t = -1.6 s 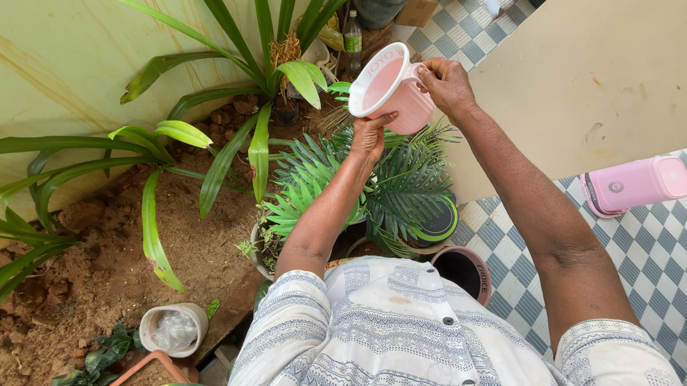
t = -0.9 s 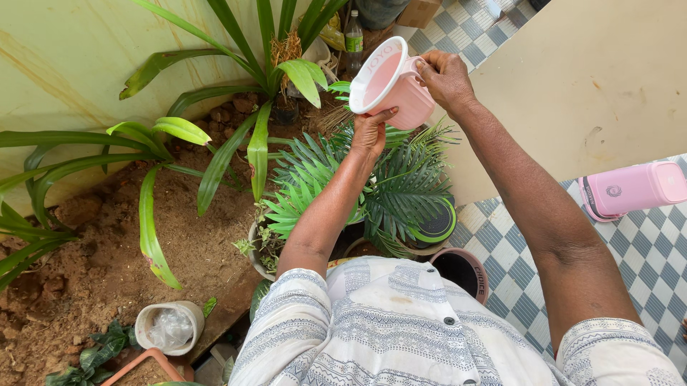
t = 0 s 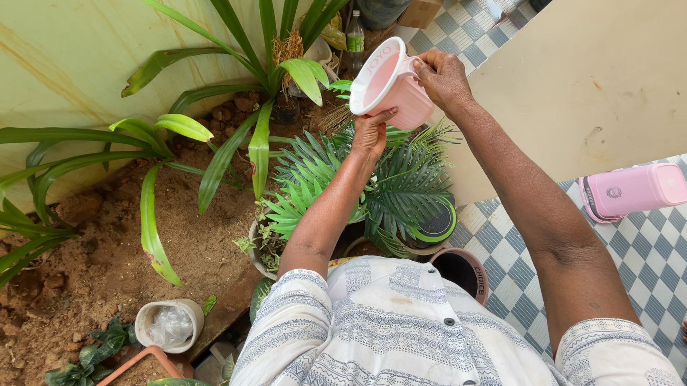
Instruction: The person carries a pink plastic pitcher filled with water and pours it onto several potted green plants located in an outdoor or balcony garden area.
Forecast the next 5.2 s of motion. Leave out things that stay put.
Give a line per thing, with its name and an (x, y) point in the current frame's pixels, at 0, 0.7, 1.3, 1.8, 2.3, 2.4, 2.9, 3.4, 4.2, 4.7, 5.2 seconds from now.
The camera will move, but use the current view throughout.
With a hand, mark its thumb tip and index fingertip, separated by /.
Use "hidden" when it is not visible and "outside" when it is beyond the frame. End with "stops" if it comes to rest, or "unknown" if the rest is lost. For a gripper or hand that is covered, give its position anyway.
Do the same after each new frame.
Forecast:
pink plastic pitcher with white rim: (392, 85) (394, 90) (396, 93) (396, 97) stops
right hand: (416, 61)/(415, 63) (420, 68)/(418, 70) (423, 72)/(421, 74) (423, 76)/(421, 77) (424, 75)/(421, 78) (424, 75)/(421, 77) (424, 74)/(421, 76) (422, 71)/(419, 75) (423, 73)/(421, 75) (428, 76)/(425, 79) (428, 76)/(425, 78)

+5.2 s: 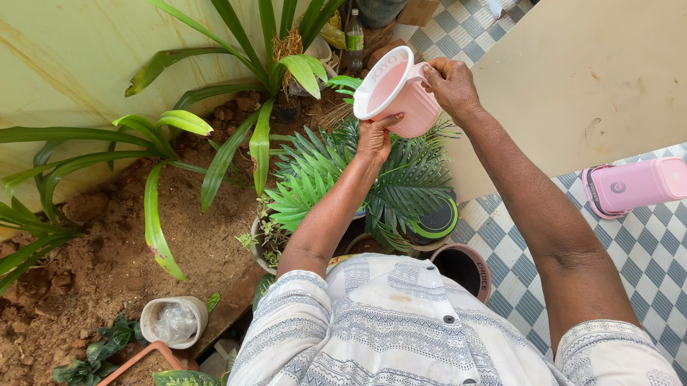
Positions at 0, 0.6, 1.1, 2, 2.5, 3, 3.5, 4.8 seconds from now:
pink plastic pitcher with white rim: (398, 93) (395, 91) (392, 86) (394, 97) (382, 103) (363, 110) (345, 108) (290, 113)
left hand: (401, 118)/(383, 97) (397, 116)/(382, 98) (394, 112)/(382, 94) (396, 119)/(381, 96) (384, 126)/(359, 94) (363, 127)/(340, 103) (352, 121)/(334, 105) (286, 117)/(270, 106)
right hand: (426, 68)/(423, 71) (420, 65)/(418, 68) (415, 58)/(413, 62) (430, 74)/(424, 79) (423, 88)/(414, 98) (403, 95)/(395, 104) (372, 99)/(364, 104) (296, 116)/(287, 118)

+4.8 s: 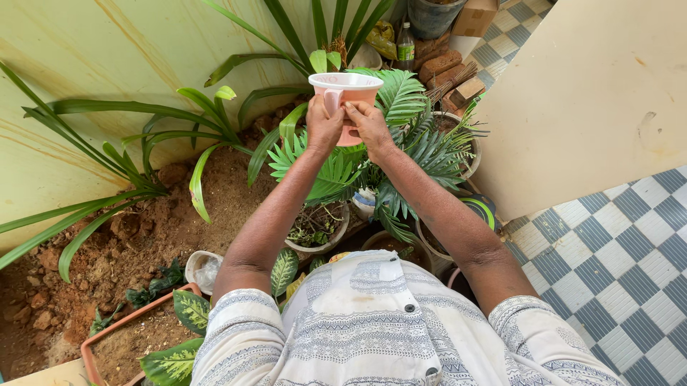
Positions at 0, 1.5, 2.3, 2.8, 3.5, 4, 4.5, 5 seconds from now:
pink plastic pitcher with white rim: (346, 104) (307, 101) (311, 88) (318, 83) (333, 77) (335, 77) (333, 78) (333, 84)
left hand: (342, 107)/(330, 98) (293, 87)/(296, 76) (301, 68)/(298, 62) (314, 60)/(311, 52) (331, 55)/(327, 48) (338, 55)/(332, 48) (337, 56)/(330, 51) (323, 64)/(322, 55)
right hand: (350, 106)/(343, 109) (317, 126)/(324, 117) (320, 113)/(324, 108) (327, 107)/(332, 102) (341, 103)/(342, 100) (344, 101)/(345, 101) (342, 103)/(341, 103) (338, 108)/(345, 104)

